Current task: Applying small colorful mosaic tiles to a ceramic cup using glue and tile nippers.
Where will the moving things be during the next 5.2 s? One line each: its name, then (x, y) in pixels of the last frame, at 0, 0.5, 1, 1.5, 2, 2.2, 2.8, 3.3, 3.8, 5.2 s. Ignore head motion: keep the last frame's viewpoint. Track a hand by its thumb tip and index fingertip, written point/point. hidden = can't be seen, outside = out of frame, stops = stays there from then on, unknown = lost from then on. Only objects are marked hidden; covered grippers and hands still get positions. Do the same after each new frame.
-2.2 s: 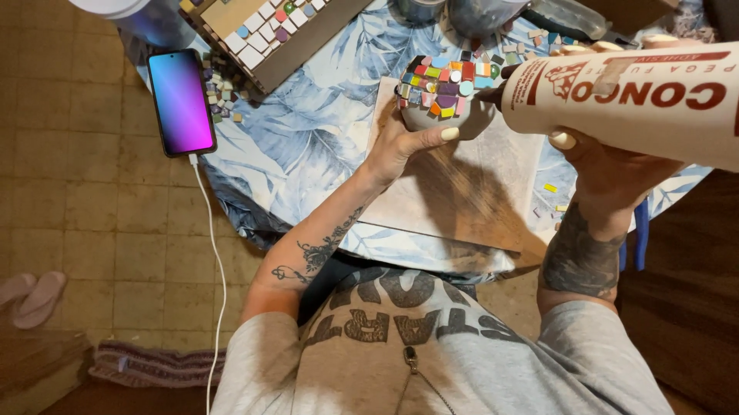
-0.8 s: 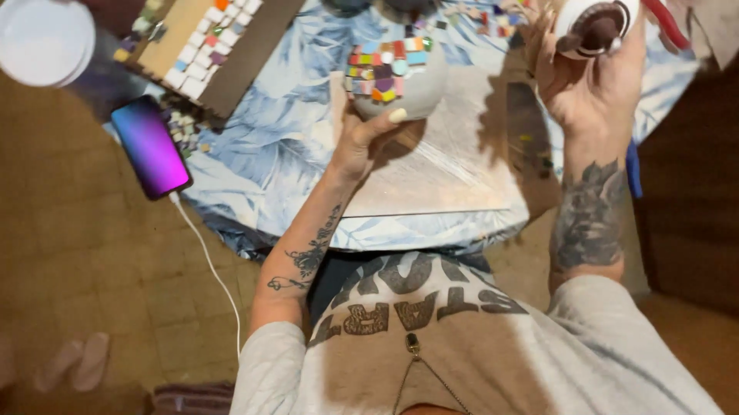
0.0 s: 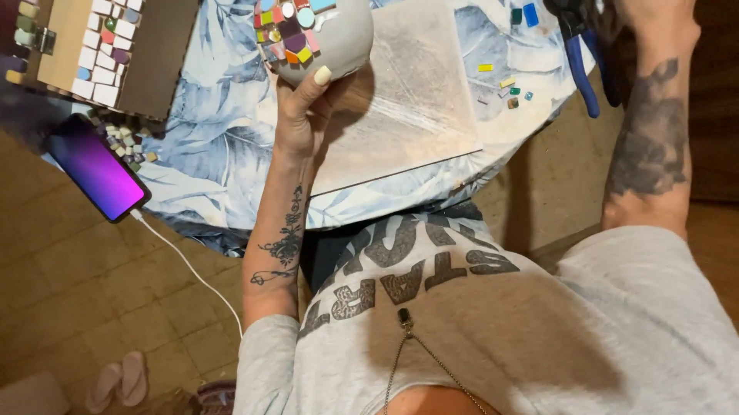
mosaic-covered gray cup: (316, 37) (321, 36) (314, 32) (317, 35) (316, 38) (315, 37) (289, 27) (246, 20) stops
small purple tile: (483, 101) (483, 101) (483, 101) (483, 101) (483, 101) (464, 84) outside outside (313, 3) (302, 10)
small brown tile: (513, 103) (513, 103) (487, 87) (516, 33) (520, 46) (520, 46) hidden hidden hidden hidden
left hand: (327, 75)/(305, 29) (331, 72)/(310, 28) (331, 76)/(317, 28) (329, 75)/(310, 34) (328, 76)/(310, 38) (329, 77)/(314, 37) (304, 71)/(280, 14) (274, 60)/(255, 16) (269, 53)/(252, 9) (279, 50)/(248, 6)

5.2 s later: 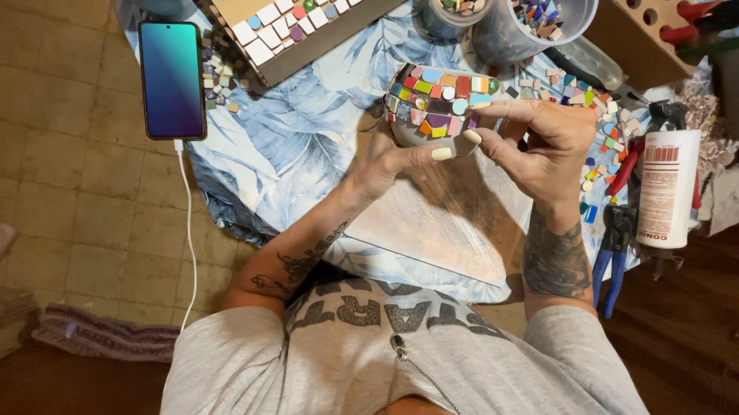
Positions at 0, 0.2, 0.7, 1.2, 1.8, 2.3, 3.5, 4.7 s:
left hand: (453, 153)/(445, 96) (458, 153)/(448, 95) (456, 153)/(450, 99) (453, 156)/(447, 101) (456, 157)/(448, 103) (457, 156)/(450, 100) (454, 167)/(451, 111) (442, 160)/(442, 108)
right hand: (471, 124)/(484, 105) (471, 125)/(484, 107) (472, 125)/(485, 107) (469, 125)/(484, 107) (471, 123)/(492, 110) (464, 125)/(483, 115) (463, 126)/(481, 125) (533, 136)/(529, 133)

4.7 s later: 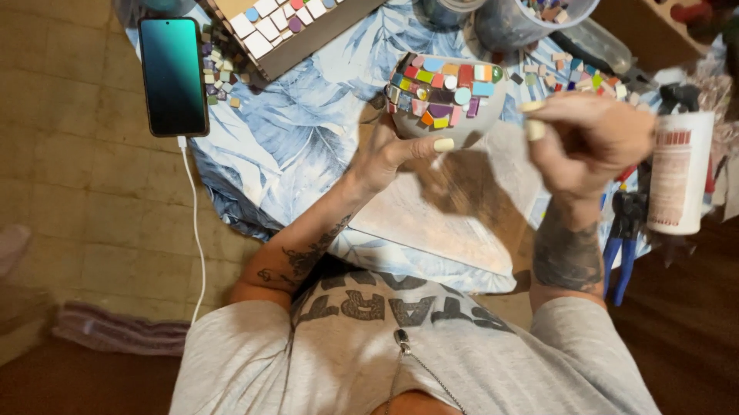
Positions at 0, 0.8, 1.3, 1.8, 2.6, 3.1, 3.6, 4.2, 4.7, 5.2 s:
mosaic-covered gray cup: (446, 100) (447, 117) (442, 117) (447, 112) (448, 111) (445, 120) (448, 123) (456, 115) (450, 111) (447, 108)
small purple tile: (473, 107) (471, 109) (470, 110) (474, 108) (475, 110) (473, 114) (476, 118) stops
bright yellow tile: hidden (549, 217) (549, 217) (549, 217) (549, 217) (549, 217) (547, 215) (526, 187) (490, 142) (516, 141)
pale yellow tile: hidden (564, 243) (563, 224) (561, 197) (529, 164) (590, 204) hidden hidden hidden hidden
left hand: (444, 146)/(444, 92) (450, 148)/(447, 106) (445, 150)/(444, 105) (448, 149)/(450, 106) (450, 148)/(449, 101) (450, 152)/(449, 104) (450, 154)/(447, 105) (454, 157)/(449, 102) (453, 159)/(449, 97) (446, 156)/(443, 88)
right hand: (538, 118)/(534, 114) (582, 241)/(580, 237) (557, 237)/(566, 252) (569, 198)/(571, 191) (545, 161)/(553, 152) (605, 203)/(600, 203) (557, 220)/(562, 221) (563, 176)/(564, 171) (500, 141)/(509, 136) (533, 136)/(546, 127)

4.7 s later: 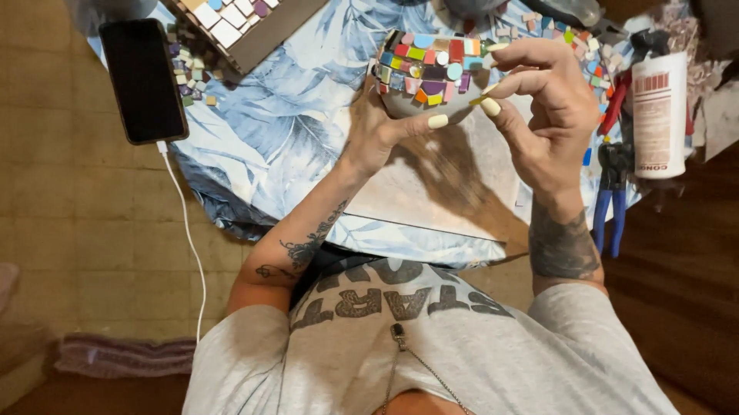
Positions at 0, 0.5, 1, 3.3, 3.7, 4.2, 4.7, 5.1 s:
mosaic-covered gray cup: (433, 76) (429, 75) (438, 74) (432, 75) (428, 74) (422, 72) stops
small purple tile: (464, 83) (464, 78) (467, 80) (464, 80) (460, 80) (451, 74) stops
bright yellow tile: (477, 100) (503, 96) hidden (576, 186) hidden hidden hidden hidden
long thin paintbrush: hidden hidden hidden hidden (537, 43) outside (590, 7) (587, 111)
left hand: (442, 123)/(430, 63) (434, 122)/(423, 56) (443, 123)/(430, 66) (440, 119)/(423, 57) (434, 121)/(420, 57) stops
right hand: (486, 96)/(494, 90) (518, 88)/(530, 77) (551, 185)/(550, 183) (574, 31)/(609, 15) (574, 11)/(565, 31) outside outside (570, 104)/(553, 94)

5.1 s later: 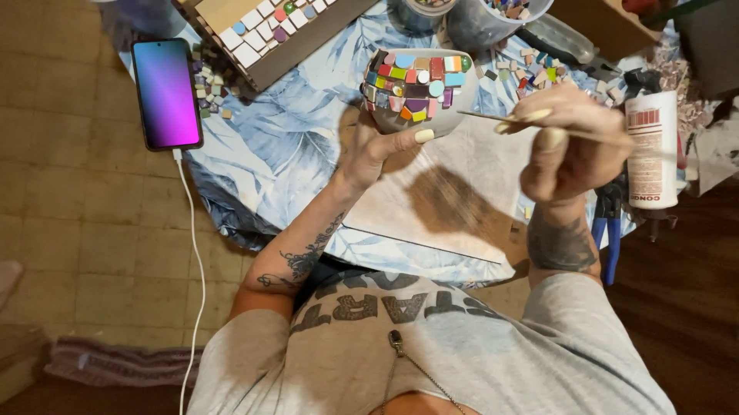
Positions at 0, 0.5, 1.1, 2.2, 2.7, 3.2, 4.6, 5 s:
mosaic-covered gray cup: (419, 92) (419, 91) (416, 92) (416, 92) (414, 93) (415, 92) (429, 111) (429, 116)
small purple tile: (447, 98) (450, 97) (449, 97) (448, 96) (447, 97) (446, 97) (456, 108) (459, 111)
bright yellow tile: (561, 211) (561, 211) (561, 211) (561, 211) (561, 211) (561, 211) (561, 211) (540, 192)
long thin paintbrush: (568, 134) (557, 176) (546, 178) (538, 181) (538, 188) (524, 198) hidden hidden
left hand: (427, 135)/(421, 80) (429, 135)/(424, 84) (429, 136)/(423, 80) (426, 135)/(419, 75) (425, 136)/(419, 78) (434, 129)/(420, 79) (437, 143)/(433, 97) (441, 146)/(437, 104)
right hand: (553, 126)/(538, 117) (504, 136)/(496, 123) (496, 139)/(488, 127) (492, 142)/(485, 130) (491, 146)/(485, 134) (471, 165)/(471, 150) (618, 135)/(625, 136) (542, 215)/(539, 200)

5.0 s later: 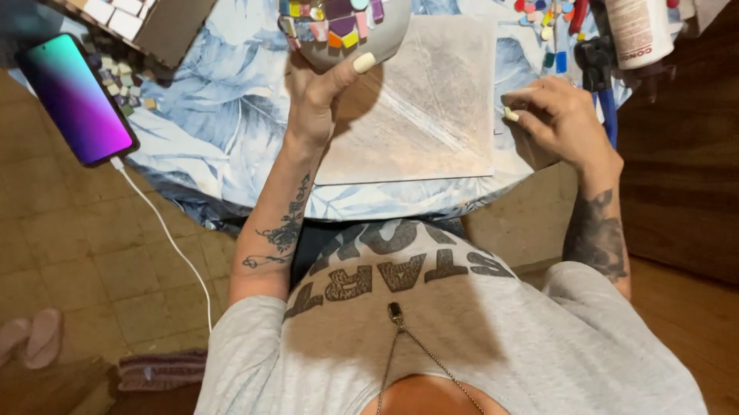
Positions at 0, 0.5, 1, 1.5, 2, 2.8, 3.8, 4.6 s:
mosaic-covered gray cup: (345, 29) (341, 15) (320, 0) (327, 6) stops
small purple tile: (376, 10) (376, 7) outside (365, 1) stops
bright yellow tile: (510, 86) (457, 58) (377, 16) (372, 17) (366, 16) (367, 21) (364, 16) (375, 25)
left hand: (369, 61)/(351, 11) (359, 61)/(330, 1) (351, 46)/outside (362, 48)/outside (365, 48)/outside (361, 49)/outside stops
right hand: (517, 109)/(510, 94) (503, 71)/(510, 64) (375, 14)/(381, 25) (364, 15)/(371, 36) (359, 14)/(367, 33) (356, 26)/(364, 39) (356, 30)/(358, 34) (374, 17)/(374, 14)

